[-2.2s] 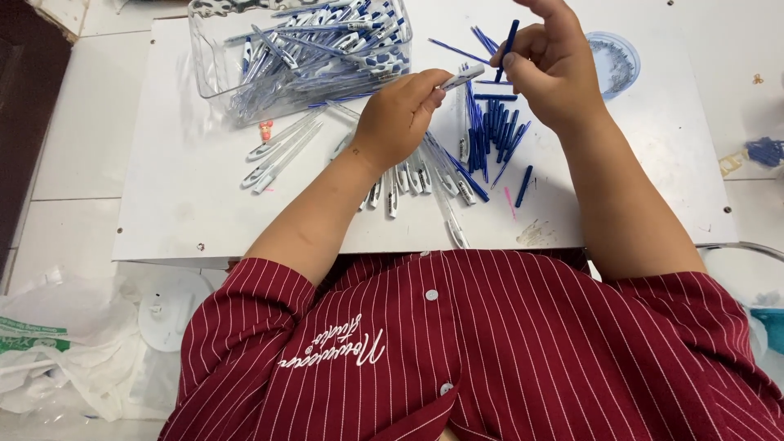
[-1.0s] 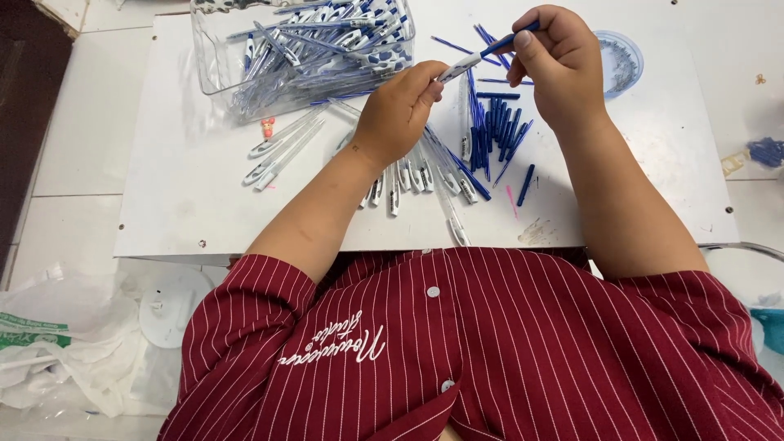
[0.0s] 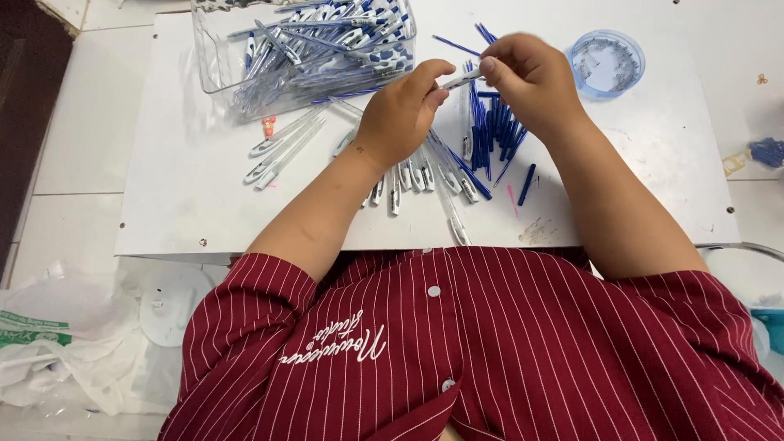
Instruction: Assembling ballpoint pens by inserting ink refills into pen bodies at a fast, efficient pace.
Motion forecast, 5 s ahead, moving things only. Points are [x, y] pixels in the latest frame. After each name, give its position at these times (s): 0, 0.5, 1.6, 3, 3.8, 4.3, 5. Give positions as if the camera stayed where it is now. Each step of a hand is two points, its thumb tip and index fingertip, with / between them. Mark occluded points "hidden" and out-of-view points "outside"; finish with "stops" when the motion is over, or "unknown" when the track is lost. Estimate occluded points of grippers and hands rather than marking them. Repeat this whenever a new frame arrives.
clear pen body with white clip: hidden hidden [389, 122] [442, 81] [425, 63] stops
thin blue ink refill: [462, 48] [462, 48] [462, 48] [462, 48] [462, 49] [467, 30] [483, 47]
left hand: [443, 96]/[449, 69] [447, 102]/[451, 91] [379, 134]/[390, 119] [428, 94]/[440, 69] [413, 79]/[418, 59] [406, 77]/[414, 60] [404, 73]/[413, 57]
right hand: [483, 64]/[483, 57] [485, 55]/[493, 94] [603, 38]/[604, 34] [478, 72]/[475, 69] [501, 58]/[498, 51] [517, 32]/[512, 38] [540, 25]/[535, 34]

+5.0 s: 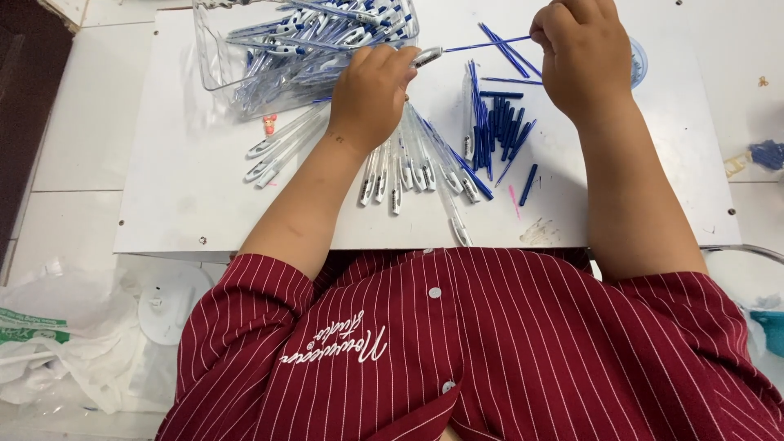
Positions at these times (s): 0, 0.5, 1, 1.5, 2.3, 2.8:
clear pen body with white clip: [425, 58] [424, 59] [425, 56] [427, 58] [435, 66] [448, 86]
thin blue ink refill: [488, 44] [487, 46] [447, 46] [447, 48] [457, 60] hidden
dark blue pen plunger tube: [501, 94] [501, 94] [501, 94] [494, 80] [482, 56] [469, 82]
left hand: [408, 70]/[416, 54] [407, 72]/[416, 55] [414, 73]/[416, 55] [413, 74]/[416, 59] [419, 79]/[428, 58] [431, 95]/[440, 78]
right hand: [545, 22]/[540, 31] [543, 22]/[539, 32] [511, 47]/[504, 25] [522, 81]/[519, 80] [510, 52]/[502, 51] [479, 80]/[475, 76]

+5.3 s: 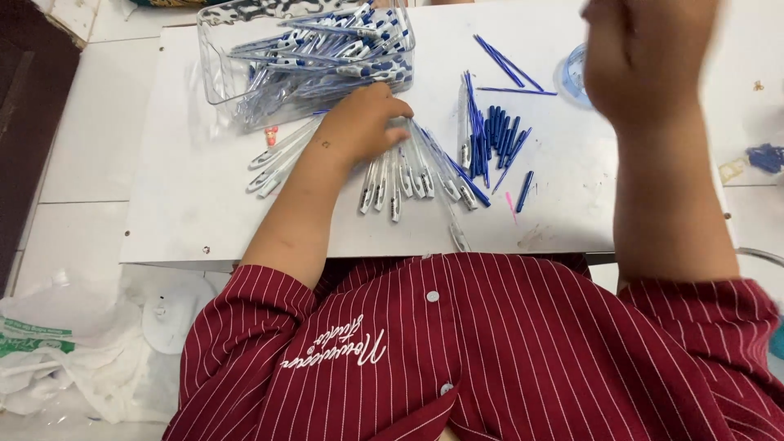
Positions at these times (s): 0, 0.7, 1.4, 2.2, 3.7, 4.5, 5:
clear pen body with white clip: [454, 176] [454, 176] [453, 176] [463, 179] [429, 52] [452, 74] [452, 83]
left hand: [403, 134]/[410, 117] [396, 122]/[408, 127] [423, 141]/[420, 137] [442, 155]/[441, 152] [399, 89]/[405, 70] [422, 95]/[427, 80] [423, 94]/[427, 89]
right hand: outside/[591, 9] [593, 87]/[597, 72] [594, 81]/[592, 67] [589, 80]/[588, 67] [593, 79]/[588, 67] [498, 57]/[495, 55] [490, 70]/[483, 66]

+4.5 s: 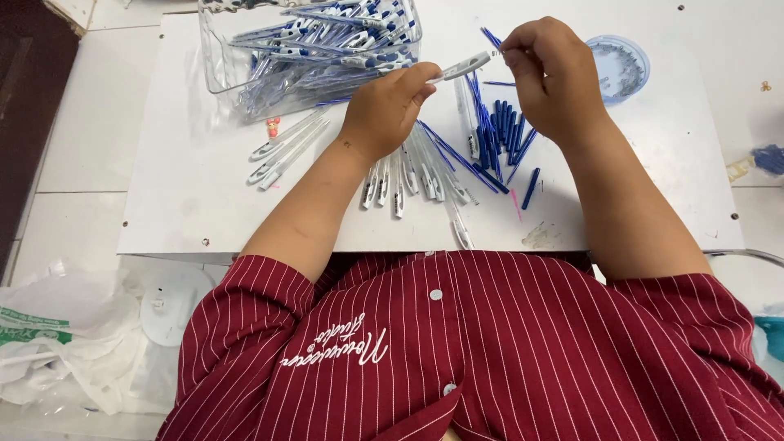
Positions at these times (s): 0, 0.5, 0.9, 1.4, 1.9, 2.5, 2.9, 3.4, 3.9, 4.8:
clear pen body with white clip: [462, 67] [462, 76] [464, 78] [445, 58] [444, 56] [453, 77] [428, 32] [440, 46] [444, 48] [455, 63]
thin blue ink refill: [502, 83] [502, 83] [506, 83] [509, 82] [506, 44] [484, 69] [458, 9] hidden hidden hidden
dark blue pen plunger tube: hidden hidden hidden [518, 128] [518, 128] [518, 128] [518, 128] [519, 129] [520, 43] [504, 46]
left hand: [430, 89]/[436, 73] [431, 87]/[435, 82] [438, 95]/[444, 82] [417, 80]/[419, 74] [414, 76]/[419, 71] [421, 87]/[428, 81] [405, 66]/[412, 51] [413, 75]/[417, 61] [411, 80]/[425, 54] [421, 85]/[438, 59]
right hand: [509, 50]/[506, 48] [500, 64]/[493, 59] [480, 86]/[473, 46] [526, 79]/[521, 73] [533, 41]/[522, 43] [499, 54]/[496, 57] [522, 64]/[524, 29] [537, 120]/[520, 115] [542, 51]/[538, 40] [522, 36]/[522, 32]

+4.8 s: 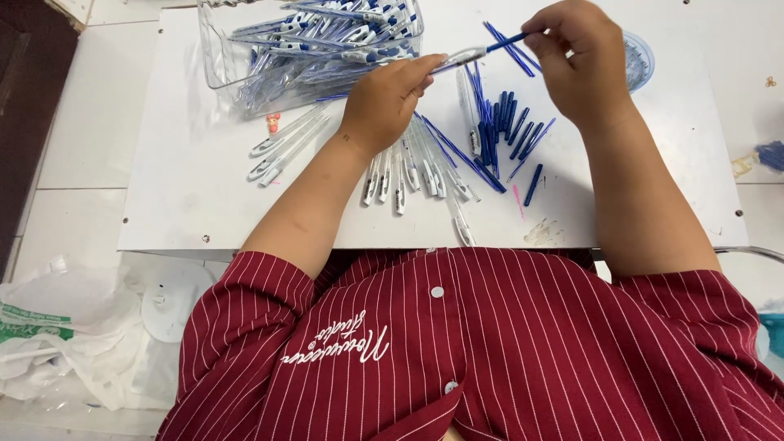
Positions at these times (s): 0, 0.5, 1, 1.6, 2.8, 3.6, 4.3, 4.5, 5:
clear pen body with white clip: [459, 59] [467, 70] [409, 15] hidden hidden hidden hidden hidden hidden
dark blue pen plunger tube: [510, 40] [492, 64] hidden hidden hidden hidden hidden hidden hidden
clear pen body with white clip: [386, 170] [386, 170] [386, 170] [386, 170] [378, 172] [402, 124] [440, 46] [460, 67] [471, 75]
left hand: [425, 81]/[443, 55] [435, 84]/[447, 66] [376, 31]/[385, 14] [391, 102]/[376, 106] [386, 90]/[379, 91] [406, 83]/[433, 39] [429, 68]/[420, 73] [432, 84]/[436, 78] [434, 98]/[458, 68]
right hand: [528, 31]/[528, 27] [499, 51]/[500, 62] [519, 27]/[507, 48] [602, 49]/[603, 48] [606, 87]/[599, 64] [603, 60]/[598, 55] [519, 42]/[510, 43] [512, 51]/[500, 55] [508, 51]/[498, 51]

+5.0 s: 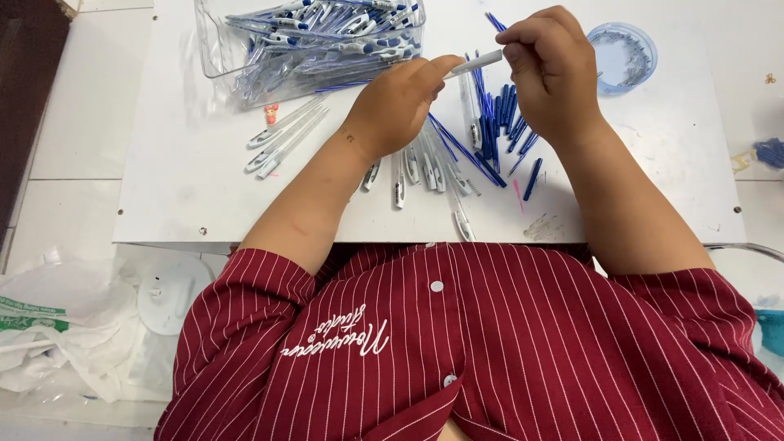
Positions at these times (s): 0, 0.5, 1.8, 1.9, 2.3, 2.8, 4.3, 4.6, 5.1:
clear pen body with white clip: [475, 64] [473, 69] [447, 37] [451, 41] [441, 32] [454, 50] [453, 46] [454, 47] [448, 39]
thin blue ink refill: hidden hidden [508, 59] [504, 65] [510, 28] [508, 33] hidden hidden hidden
left hand: [435, 89]/[459, 58] [437, 89]/[460, 62] [424, 60]/[429, 43] [426, 62]/[429, 49] [418, 60]/[426, 31] [428, 67]/[436, 50] [431, 67]/[432, 60] [432, 68]/[433, 63] [430, 63]/[428, 59]
right hand: [511, 40]/[502, 40] [491, 66]/[475, 39] [541, 66]/[536, 61] [541, 73]/[535, 68] [550, 34]/[538, 33] [545, 18]/[535, 24] [522, 113]/[512, 89] [519, 113]/[512, 99] [514, 102]/[511, 100]

